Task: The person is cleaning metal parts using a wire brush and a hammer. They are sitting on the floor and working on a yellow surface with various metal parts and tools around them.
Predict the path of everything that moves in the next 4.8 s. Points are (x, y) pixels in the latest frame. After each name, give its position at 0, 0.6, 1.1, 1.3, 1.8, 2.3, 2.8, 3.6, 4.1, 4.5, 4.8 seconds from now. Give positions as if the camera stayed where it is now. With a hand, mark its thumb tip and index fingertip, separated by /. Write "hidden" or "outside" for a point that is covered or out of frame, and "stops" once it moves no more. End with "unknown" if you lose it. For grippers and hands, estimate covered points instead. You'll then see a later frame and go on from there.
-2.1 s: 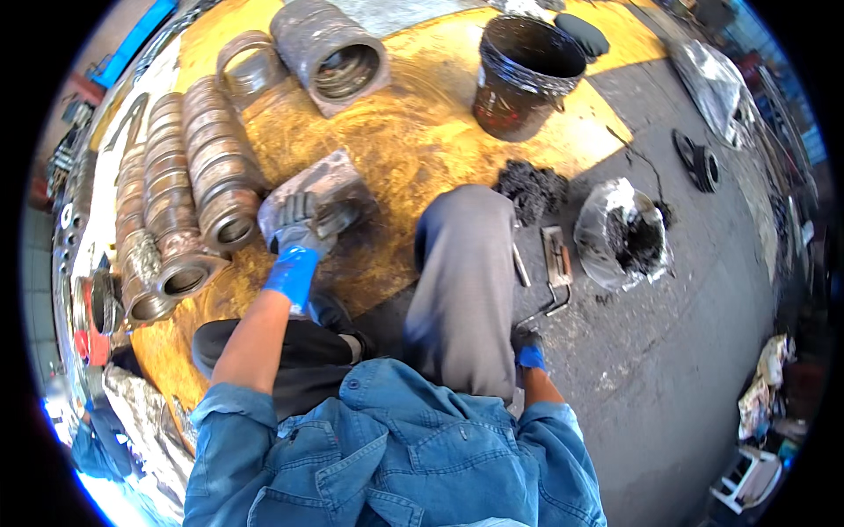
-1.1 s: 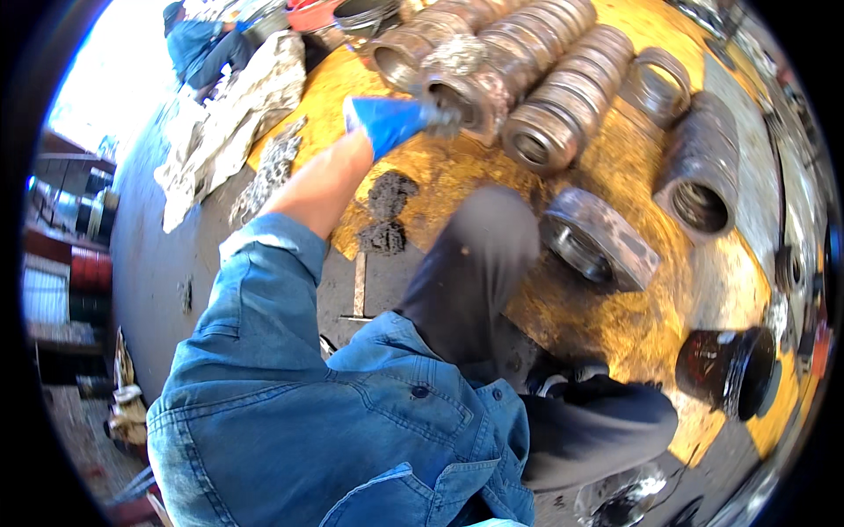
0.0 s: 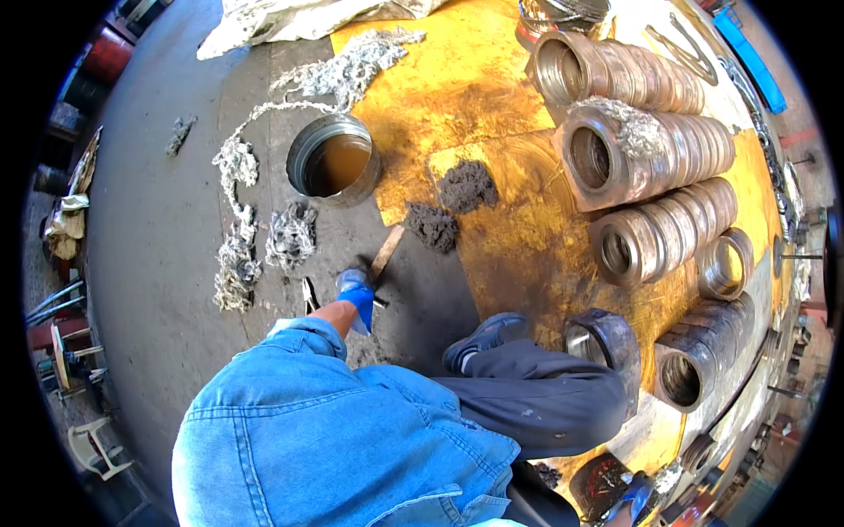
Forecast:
square-flanged metal bearing housing: (607, 350) (607, 350) (607, 350) (607, 350) (607, 350) (607, 350) (607, 378) (594, 348) (596, 344) stops
flat metal scraper with bolt T-handle: (385, 254) (422, 199) (479, 121) (678, 124) (674, 440) (649, 466) (639, 474) (610, 438) (604, 408) (599, 421) (599, 424)
left hand: (369, 297)/(363, 286) (371, 293)/(361, 285) (481, 162)/(473, 158) (642, 195)/(637, 193) (646, 458)/(649, 458) (603, 471)/(608, 466) (656, 413)/(647, 421) (639, 386)/(645, 381) stops
right hand: (642, 450)/(642, 445) (620, 449)/(621, 443) (654, 421)/(656, 412) (651, 418)/(652, 407) (621, 458)/(625, 446) (596, 460)/(603, 448) (593, 469)/(591, 444) (584, 423)/(593, 416) (568, 390)/(572, 392) (568, 399)/(569, 401) (569, 400)/(572, 402)

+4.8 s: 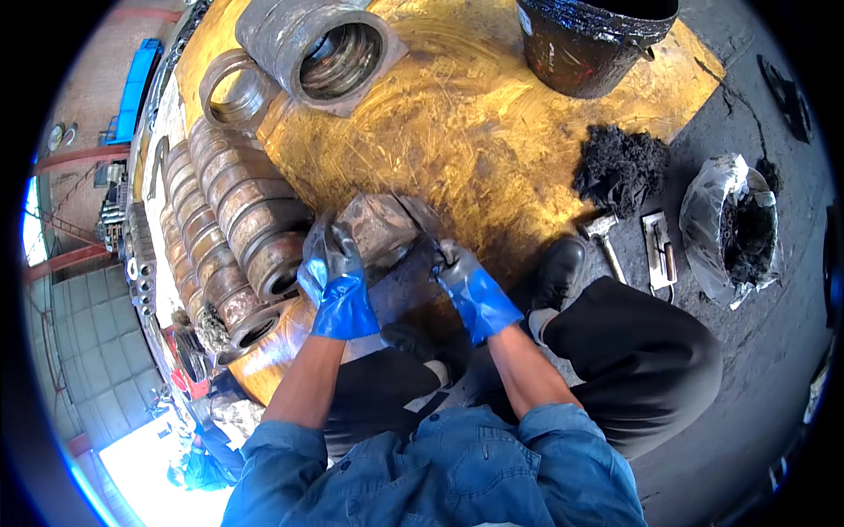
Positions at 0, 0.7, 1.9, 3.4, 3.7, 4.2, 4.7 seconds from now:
flat metal scraper with bolt T-handle: (419, 224) (391, 184) (431, 221) (443, 263) (439, 252) (437, 244) (455, 250)
right hand: (430, 259)/(427, 259) (391, 196)/(383, 174) (446, 257)/(444, 254) (461, 308)/(454, 288) (453, 283)/(449, 265) (455, 265)/(431, 231) (487, 279)/(482, 274)

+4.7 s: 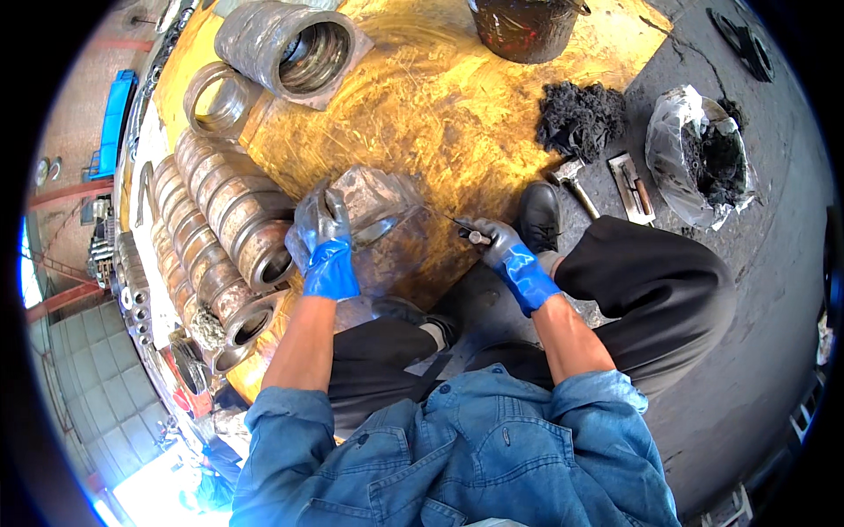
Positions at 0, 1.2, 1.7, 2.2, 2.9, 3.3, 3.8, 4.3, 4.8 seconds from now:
square-flanged metal bearing housing: (365, 211) (347, 189) (341, 182) (342, 183) (344, 184) (340, 183) (339, 182) (341, 184) (351, 188)
flat metal scraper with bolt T-handle: (435, 211) (419, 198) (397, 170) (406, 186) (415, 191) (417, 186) (409, 194) (410, 202) (426, 193)
left hand: (333, 194)/(324, 185) (310, 145)/(312, 145) (311, 132)/(309, 133) (310, 133)/(309, 134) (310, 137)/(309, 138) (309, 134)/(309, 135) (309, 132)/(308, 134) (307, 141)/(306, 142) (312, 159)/(308, 159)
right hand: (469, 235)/(464, 231) (444, 223)/(440, 222) (416, 208)/(408, 200) (422, 210)/(414, 201) (440, 209)/(425, 202) (430, 208)/(421, 206) (423, 224)/(410, 227) (422, 231)/(412, 233) (433, 218)/(427, 212)

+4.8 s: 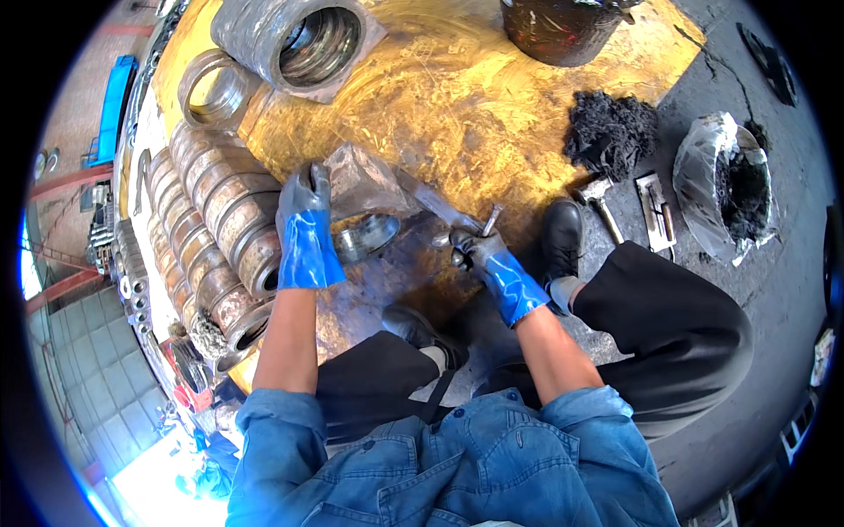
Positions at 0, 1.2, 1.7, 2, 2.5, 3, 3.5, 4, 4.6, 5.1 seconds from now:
square-flanged metal bearing housing: (360, 202) (376, 225) (375, 226) (371, 227) (377, 224) (373, 230) (375, 227) (382, 224) (378, 222) (374, 227)
flat metal scraper with bolt T-handle: (442, 207) (438, 222) (439, 224) (431, 223) (438, 216) (433, 232) (434, 231) (471, 210) (449, 218) (458, 226)
left hand: (315, 169)/(311, 167) (343, 213)/(333, 205) stops
right hand: (449, 235)/(443, 227) (481, 270)/(464, 244) (470, 273)/(452, 245) (482, 270)/(456, 242) (457, 251)/(453, 254) (464, 271)/(457, 259) (484, 281)/(468, 261) (491, 258)/(480, 234) (487, 253)/(468, 235) (482, 246)/(471, 235)

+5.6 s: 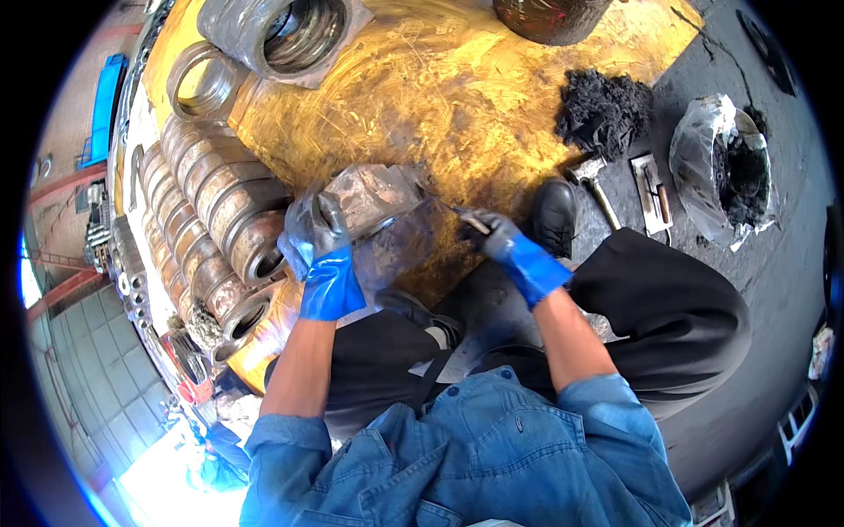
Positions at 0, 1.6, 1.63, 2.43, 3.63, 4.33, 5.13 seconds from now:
flat metal scraper with bolt T-handle: (448, 204) (437, 206) (435, 205) (419, 193) (410, 194) (419, 205) (414, 204)
right hand: (470, 233)/(457, 218) (455, 241)/(445, 223) (454, 241)/(444, 223) (424, 223)/(417, 210) (408, 222)/(404, 224) (420, 232)/(417, 242) (423, 239)/(419, 242)

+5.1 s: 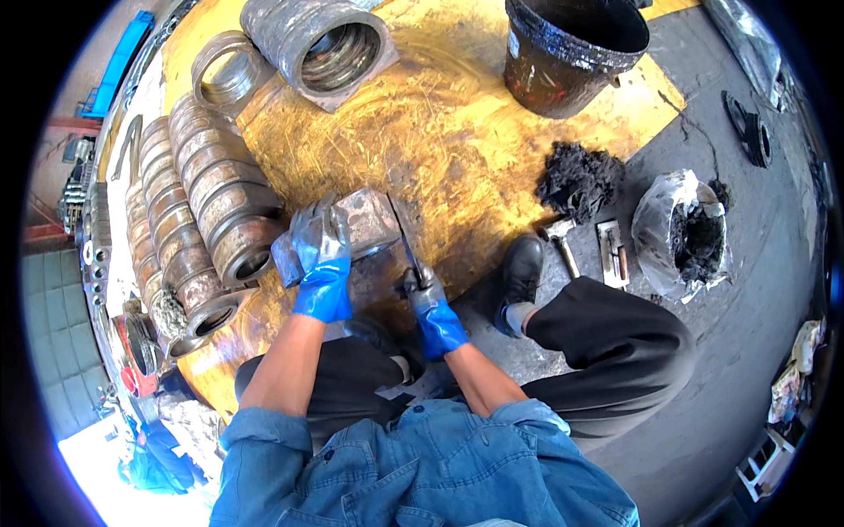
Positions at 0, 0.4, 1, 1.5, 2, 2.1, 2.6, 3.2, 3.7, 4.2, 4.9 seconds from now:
flat metal scraper with bolt T-handle: (404, 237) (420, 218) (422, 227) (404, 234) (404, 220) (403, 225) (402, 221) (410, 219) (402, 219) (403, 226) (394, 227)
right hand: (406, 270)/(401, 272) (416, 255)/(410, 251) (415, 258)/(407, 263) (402, 270)/(394, 269) (417, 252)/(409, 253) (410, 259)/(403, 261) (410, 264)/(405, 272) (422, 246)/(413, 247) (416, 252)/(403, 253) (399, 261)/(391, 262) (401, 272)/(401, 271)

